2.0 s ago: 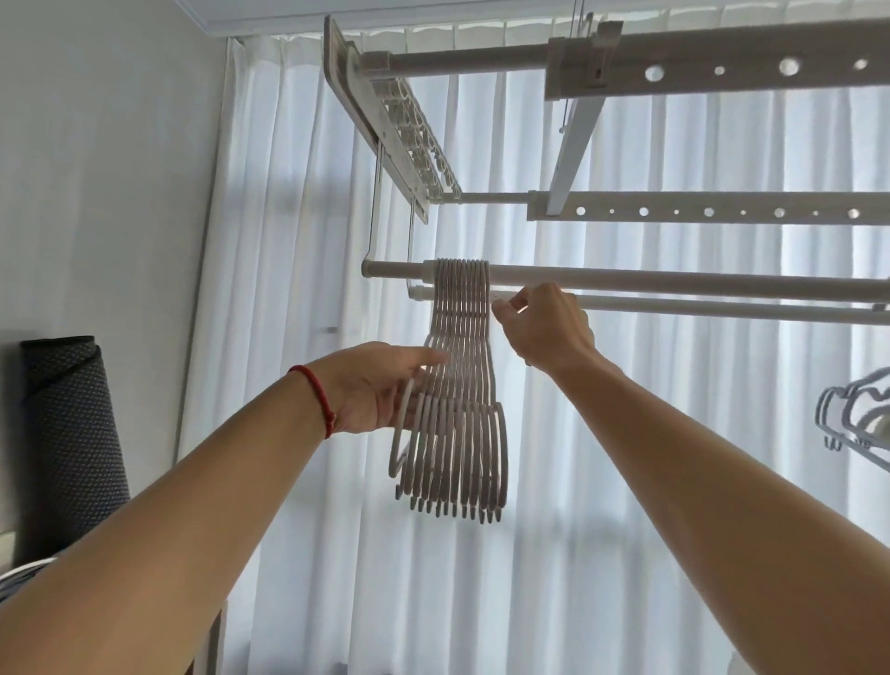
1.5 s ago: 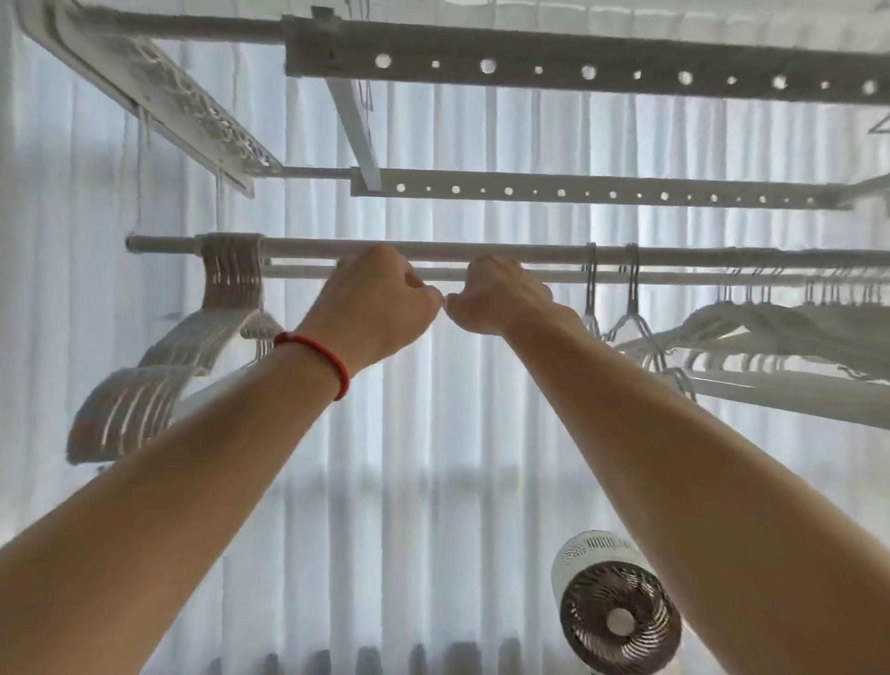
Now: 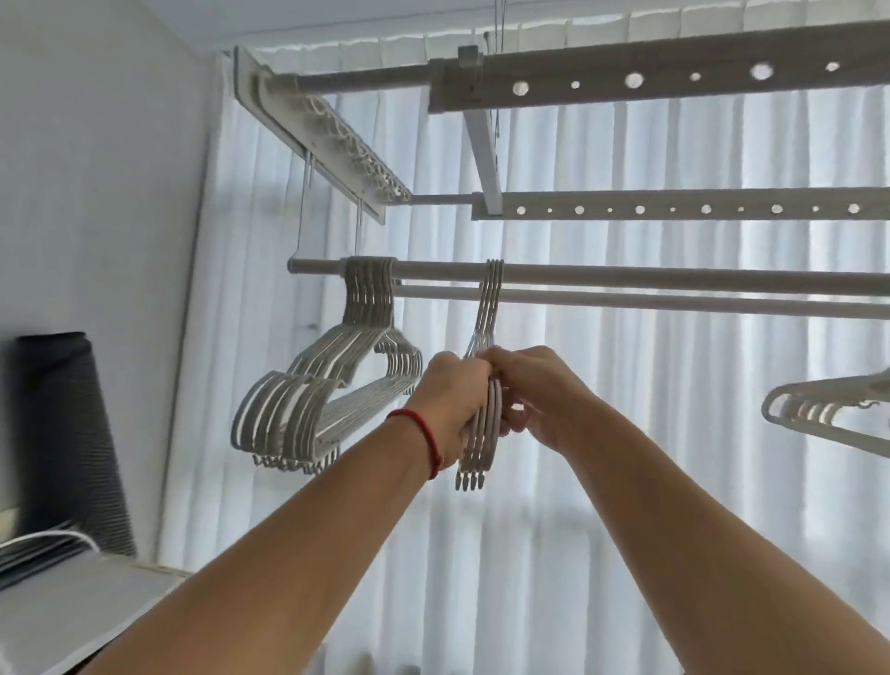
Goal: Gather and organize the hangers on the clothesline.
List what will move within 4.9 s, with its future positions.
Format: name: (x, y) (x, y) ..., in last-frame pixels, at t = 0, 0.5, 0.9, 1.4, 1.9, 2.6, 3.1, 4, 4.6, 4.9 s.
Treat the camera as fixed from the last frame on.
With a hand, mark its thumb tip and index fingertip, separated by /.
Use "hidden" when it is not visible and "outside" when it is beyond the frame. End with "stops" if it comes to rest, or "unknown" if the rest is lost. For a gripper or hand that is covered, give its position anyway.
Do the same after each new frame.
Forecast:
large bunch of gray metal hangers: (331, 376) (331, 376) (335, 383) (341, 388) (345, 385) (491, 377) stops
small bunch of gray metal hangers: (481, 390) (435, 381) (404, 377) (392, 387) (385, 388) (374, 375) stops
bunch of white hangers: (841, 411) (841, 411) (841, 411) (841, 411) (841, 411) (841, 411) (841, 411) outside outside outside
left hand: (488, 369)/(499, 386) (310, 333)/(290, 353) (335, 360)/(335, 381) (339, 362)/(338, 377) (331, 369)/(331, 383) (485, 385)/(500, 369) outside outside outside outside
right hand: (481, 365)/(483, 382) (417, 352)/(413, 361) (378, 352)/(382, 366) (373, 362)/(383, 377) (364, 359)/(372, 379) (517, 389)/(510, 401) outside outside outside outside

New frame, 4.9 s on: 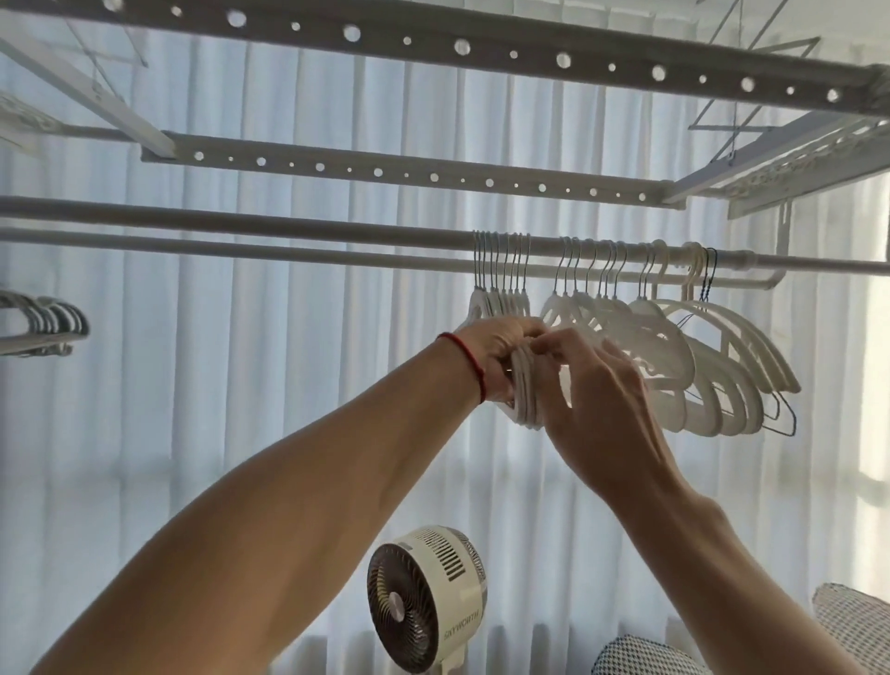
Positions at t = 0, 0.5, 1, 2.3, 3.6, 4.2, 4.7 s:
large bunch of gray metal hangers: (31, 320) (31, 320) (31, 320) (31, 320) outside outside outside
bunch of white hangers: (508, 348) (375, 341) (105, 326) outside outside outside outside
left hand: (554, 348)/(555, 353) (399, 327)/(410, 338) (116, 306)/(136, 323) outside outside outside outside
right hand: (542, 355)/(537, 356) (425, 336)/(398, 349) (155, 298)/(140, 313) outside outside outside outside

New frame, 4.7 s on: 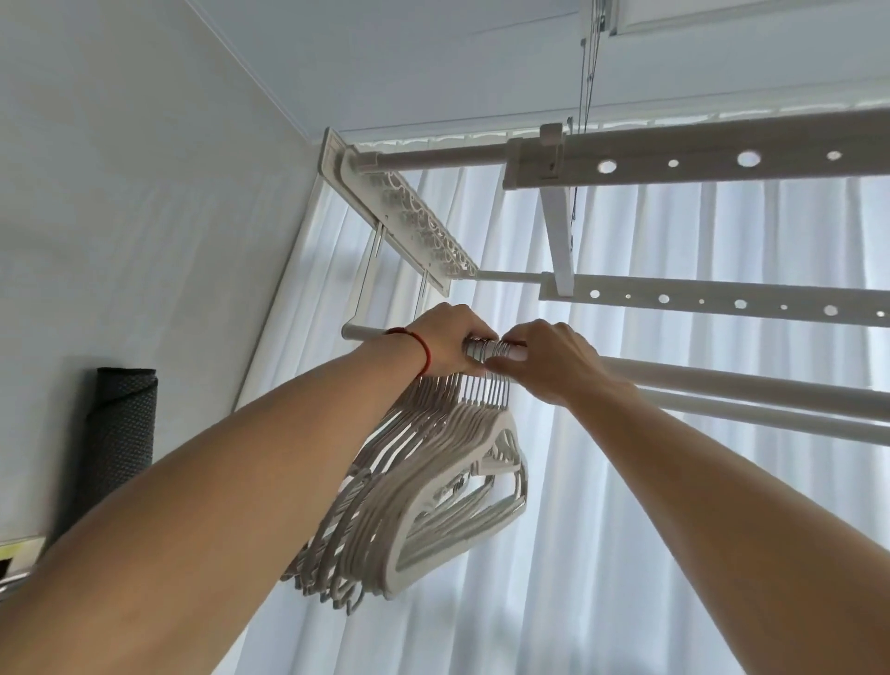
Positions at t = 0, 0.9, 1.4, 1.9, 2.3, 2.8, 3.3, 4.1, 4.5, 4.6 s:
bunch of white hangers: (445, 480) (443, 487) (442, 490) (442, 490) (444, 493) (441, 495) (450, 456) stops
left hand: (487, 374)/(495, 350) (491, 367)/(496, 344) (486, 370)/(492, 343) (492, 371)/(507, 338) (497, 368)/(504, 342) (498, 366)/(506, 340) (532, 335)/(556, 313) unknown
right hand: (484, 357)/(503, 354) (487, 351)/(504, 337) (486, 356)/(503, 338) (485, 356)/(506, 337) (491, 359)/(508, 345) (491, 361)/(511, 349) (594, 368)/(595, 342) unknown

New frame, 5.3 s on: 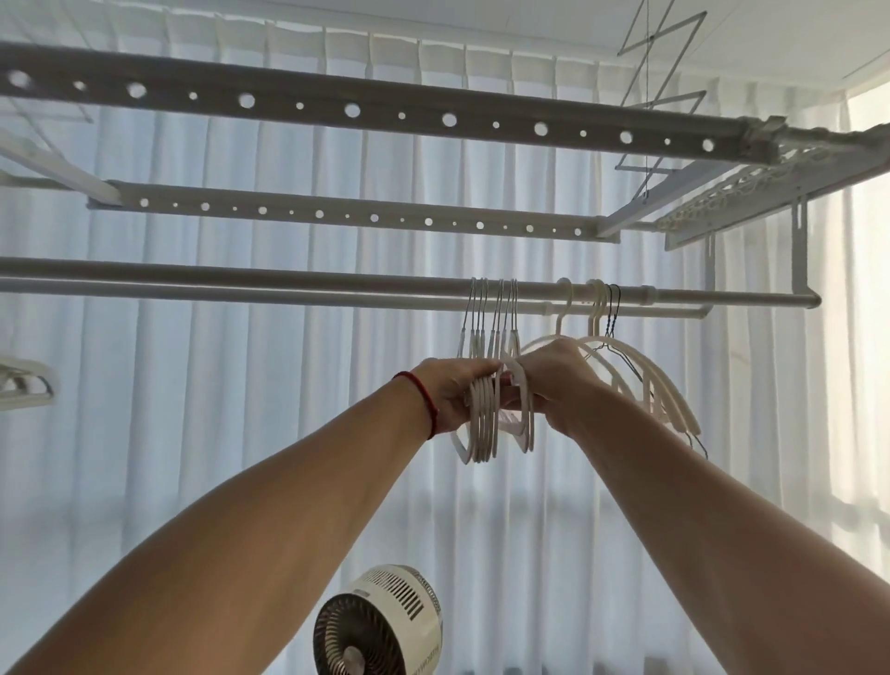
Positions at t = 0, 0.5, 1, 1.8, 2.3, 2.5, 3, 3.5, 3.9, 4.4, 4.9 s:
bunch of white hangers: (494, 390) (380, 388) (158, 380) outside outside outside outside outside outside outside outside
left hand: (507, 369)/(510, 383) (400, 368)/(399, 381) (176, 361)/(187, 377) outside outside outside outside outside outside outside outside
right hand: (501, 383)/(505, 384) (395, 367)/(397, 377) (164, 355)/(175, 369) outside outside outside outside outside outside outside outside

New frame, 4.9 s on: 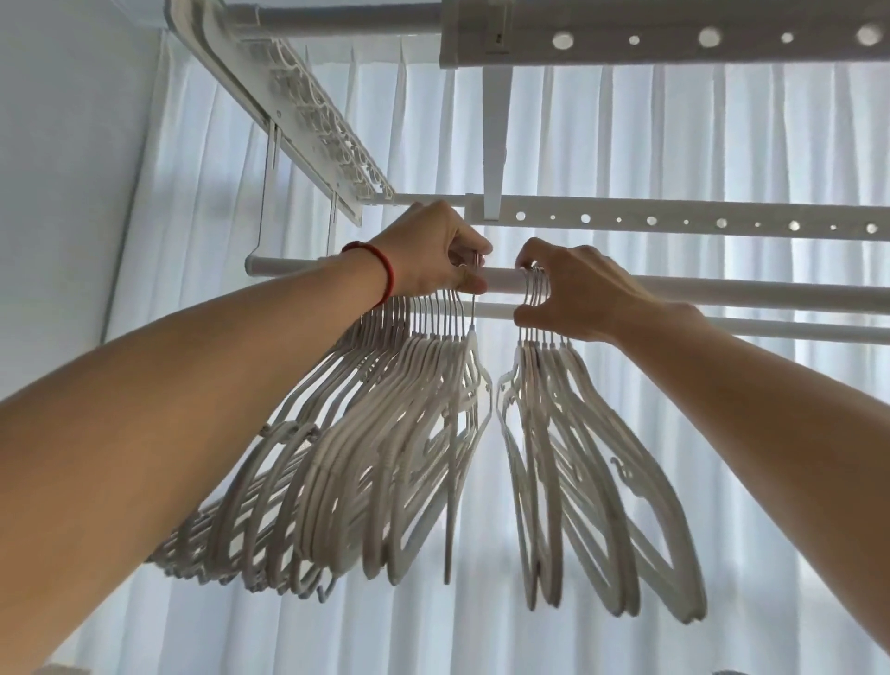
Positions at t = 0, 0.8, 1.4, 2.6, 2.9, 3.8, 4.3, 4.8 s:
bunch of white hangers: (556, 452) (543, 461) (511, 451) (450, 453) (452, 449) (480, 423) stops
left hand: (489, 296)/(484, 258) (482, 287)/(458, 292) (485, 288)/(489, 240) (429, 306)/(451, 248) (457, 290)/(466, 256) (404, 294)/(397, 294) (475, 411)/(504, 384) unknown
right hand: (513, 309)/(520, 264) (498, 303)/(498, 276) (473, 304)/(476, 252) (455, 302)/(458, 271) (463, 304)/(475, 279) (537, 318)/(533, 327) (684, 408)/(659, 411) unknown

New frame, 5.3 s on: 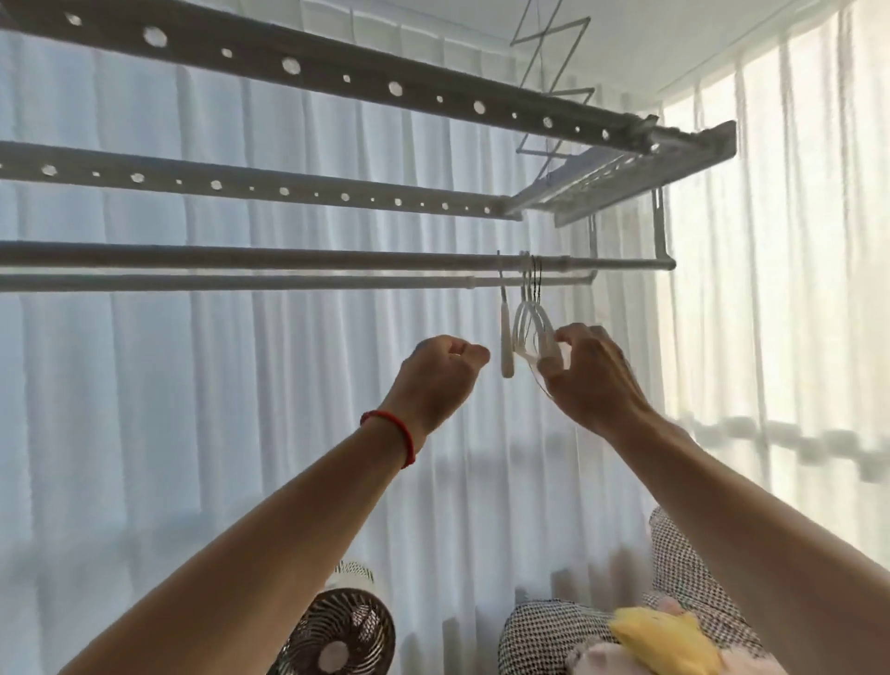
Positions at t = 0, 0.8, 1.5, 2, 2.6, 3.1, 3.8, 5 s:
bunch of thick cream hangers: (523, 334) (581, 330) (402, 338) outside outside outside outside outside
black wire hangers: (540, 348) (644, 338) (466, 349) outside outside outside outside outside
left hand: (481, 350)/(476, 369) (575, 313)/(566, 325) (392, 321)/(396, 327) outside outside outside outside outside
right hand: (543, 357)/(555, 339) (557, 316)/(552, 332) (421, 319)/(411, 338) outside outside outside outside outside

